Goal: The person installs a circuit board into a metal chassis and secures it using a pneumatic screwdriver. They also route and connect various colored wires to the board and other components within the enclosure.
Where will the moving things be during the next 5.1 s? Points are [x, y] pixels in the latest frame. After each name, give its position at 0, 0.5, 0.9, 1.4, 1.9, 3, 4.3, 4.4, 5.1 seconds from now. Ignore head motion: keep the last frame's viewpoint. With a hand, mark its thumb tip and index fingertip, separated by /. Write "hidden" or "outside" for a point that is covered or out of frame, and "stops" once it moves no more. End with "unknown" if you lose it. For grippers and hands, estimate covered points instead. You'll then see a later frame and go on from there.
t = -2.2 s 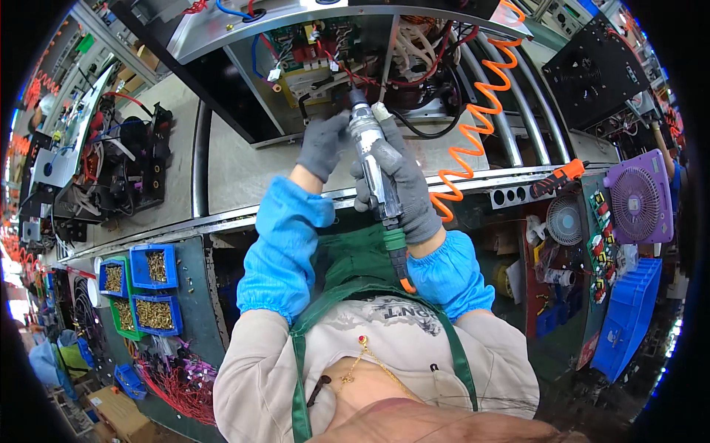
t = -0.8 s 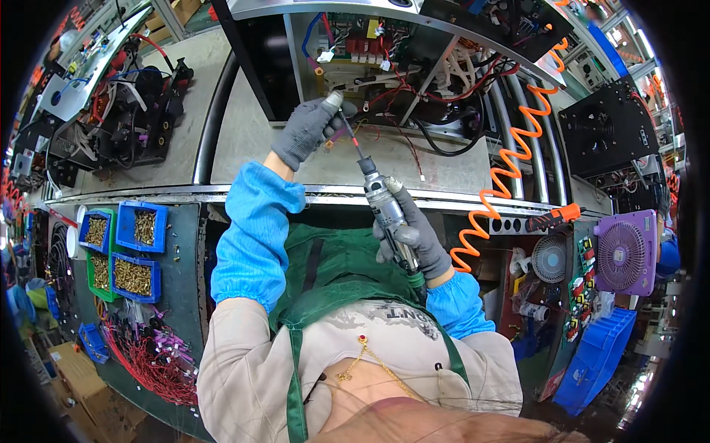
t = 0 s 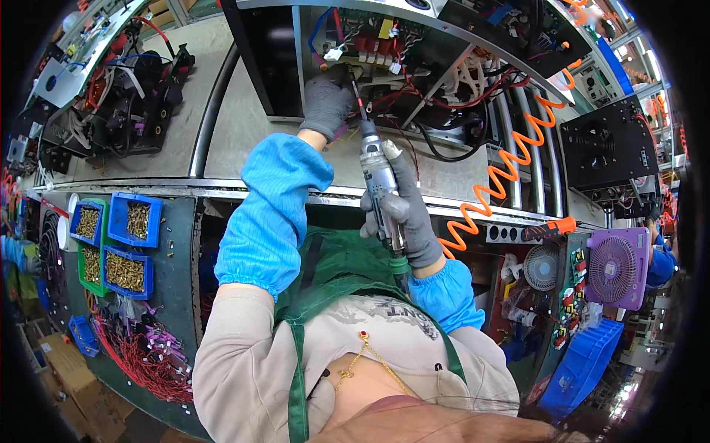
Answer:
silver pneumatic screwdriver: [382, 186] [366, 165] [358, 167] [351, 169] [353, 167] [347, 162] [372, 211] stops
left hand: [348, 78]/[347, 74] [340, 75]/[339, 69] [348, 73]/[341, 63] [346, 70]/[337, 65] [349, 69]/[343, 63] [311, 111]/[314, 101] [323, 88]/[326, 103] stops
right hand: [385, 201]/[386, 147] [397, 169]/[378, 125] [365, 172]/[368, 125] [345, 173]/[360, 126] [353, 176]/[361, 126] [350, 160]/[361, 120] [377, 228]/[368, 169] [381, 227]/[369, 169] [374, 233]/[372, 171]

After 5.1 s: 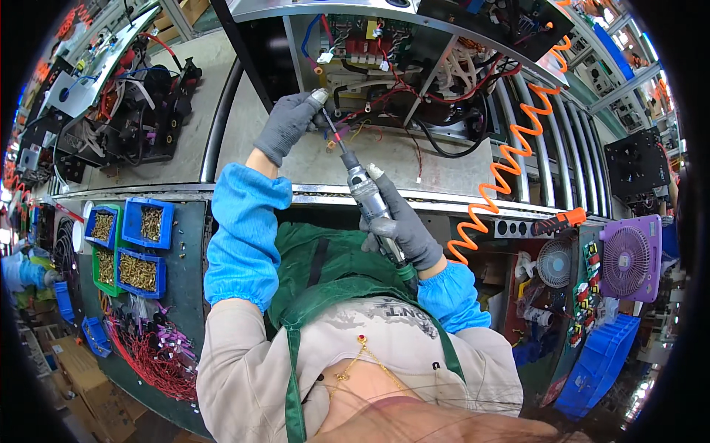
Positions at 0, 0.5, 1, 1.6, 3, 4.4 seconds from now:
silver pneumatic screwdriver: [374, 207] [388, 201] [375, 179] [361, 158] [359, 152] [364, 186]
left hand: [322, 89]/[326, 103] [318, 57]/[310, 64] [313, 60]/[310, 62] [319, 65]/[314, 66] [336, 84]/[333, 85] [327, 106]/[334, 100]
right hand: [373, 227]/[372, 169] [390, 222]/[388, 163] [390, 194]/[378, 145] [348, 166]/[368, 113] [374, 147]/[379, 110] [372, 195]/[378, 144]

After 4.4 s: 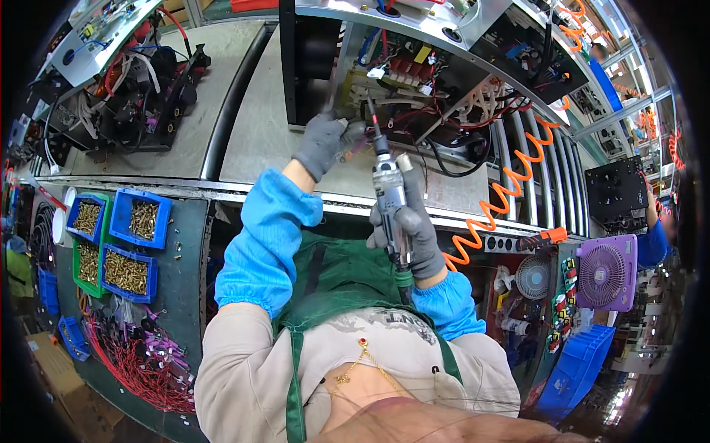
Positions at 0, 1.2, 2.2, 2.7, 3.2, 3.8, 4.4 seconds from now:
silver pneumatic screwdriver: [392, 199] [382, 222] [401, 189] [388, 175] [376, 164] stops
left hand: [349, 117]/[355, 111] [332, 110]/[342, 126] [397, 25]/[396, 54] [385, 75]/[369, 76] [366, 69]/[368, 54] [359, 74]/[359, 67] [384, 91]/[385, 103]
right hand: [406, 209]/[403, 160] [385, 245]/[382, 188] [403, 204]/[412, 148] [389, 182]/[400, 135] [361, 179]/[388, 132] stops

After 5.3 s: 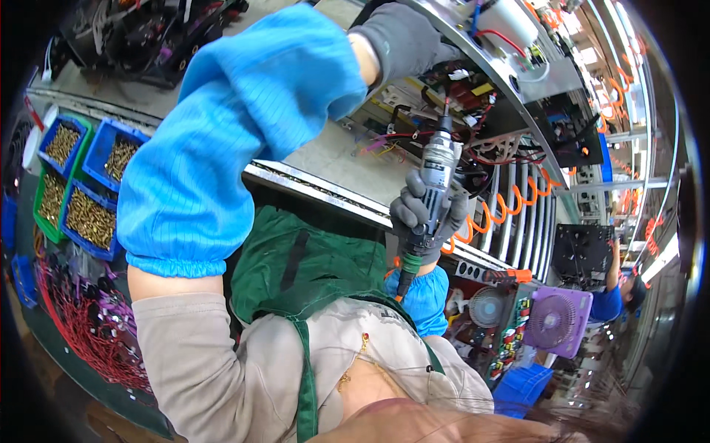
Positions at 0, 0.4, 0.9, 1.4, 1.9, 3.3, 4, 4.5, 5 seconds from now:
silver pneumatic screwdriver: [436, 179] [438, 178] [432, 174] [431, 171] [430, 179] [374, 238] [391, 236] [394, 244] [395, 245]
left hand: [437, 58]/[444, 39] [459, 46]/[459, 24] [449, 50]/[444, 34] [457, 45]/[446, 33] [443, 59]/[424, 50] [355, 129]/[351, 145] [351, 135]/[350, 123] [357, 141]/[370, 119] [364, 142]/[378, 132]
right hand: [468, 197]/[433, 161] [470, 198]/[430, 171] [471, 187]/[426, 166] [457, 172]/[435, 149] [459, 179]/[455, 142] [380, 258]/[367, 215] [404, 257]/[387, 210] [406, 267]/[390, 220] [406, 268]/[392, 218]

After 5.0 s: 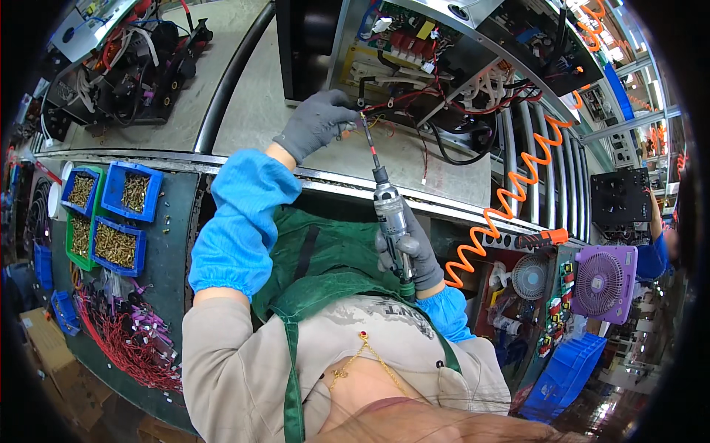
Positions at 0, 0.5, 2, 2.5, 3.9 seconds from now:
silver pneumatic screwdriver: [392, 221] [397, 222] [389, 205] [389, 206] [371, 166]
left hand: [347, 125]/[357, 112] [348, 113]/[346, 106] [353, 117]/[351, 104] [355, 116]/[354, 102] [349, 103]/[351, 88]
right hand: [402, 244]/[390, 195] [405, 245]/[394, 199] [400, 215]/[395, 178] [398, 217]/[396, 176] [373, 161]/[371, 139]

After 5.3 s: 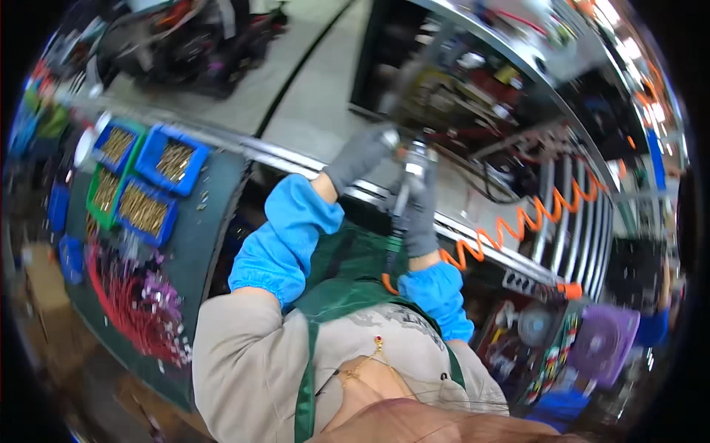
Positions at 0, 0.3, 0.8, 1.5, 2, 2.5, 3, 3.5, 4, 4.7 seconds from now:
silver pneumatic screwdriver: [410, 186] [416, 189] [406, 194] [428, 227] [425, 236] [424, 235] [434, 240] [457, 246] [450, 259] [438, 250]
purple and yellow wires with ring terminals: hidden [407, 142] [407, 142] [407, 142] [407, 142] [407, 142] [407, 142] [415, 139] [422, 136] [422, 132]
small brass screw: hidden hidden hidden hidden [406, 125] [409, 128] [430, 144] [468, 145] [452, 157] [436, 147]
left hand: [394, 141]/[393, 133] [158, 166]/[153, 155] [113, 193]/[113, 195] [107, 173]/[106, 175] [403, 118]/[413, 129] [413, 121]/[412, 140] [410, 146]/[403, 143] [426, 158]/[421, 166] [421, 150]/[429, 153] [427, 143]/[428, 138]
right hand: [409, 177]/[414, 157] [417, 178]/[430, 156] [406, 192]/[423, 164] [426, 235]/[440, 199] [423, 257]/[434, 209] [420, 254]/[431, 209] [443, 258]/[440, 213] [467, 266]/[465, 220] [455, 282]/[455, 234] [438, 269]/[445, 225]

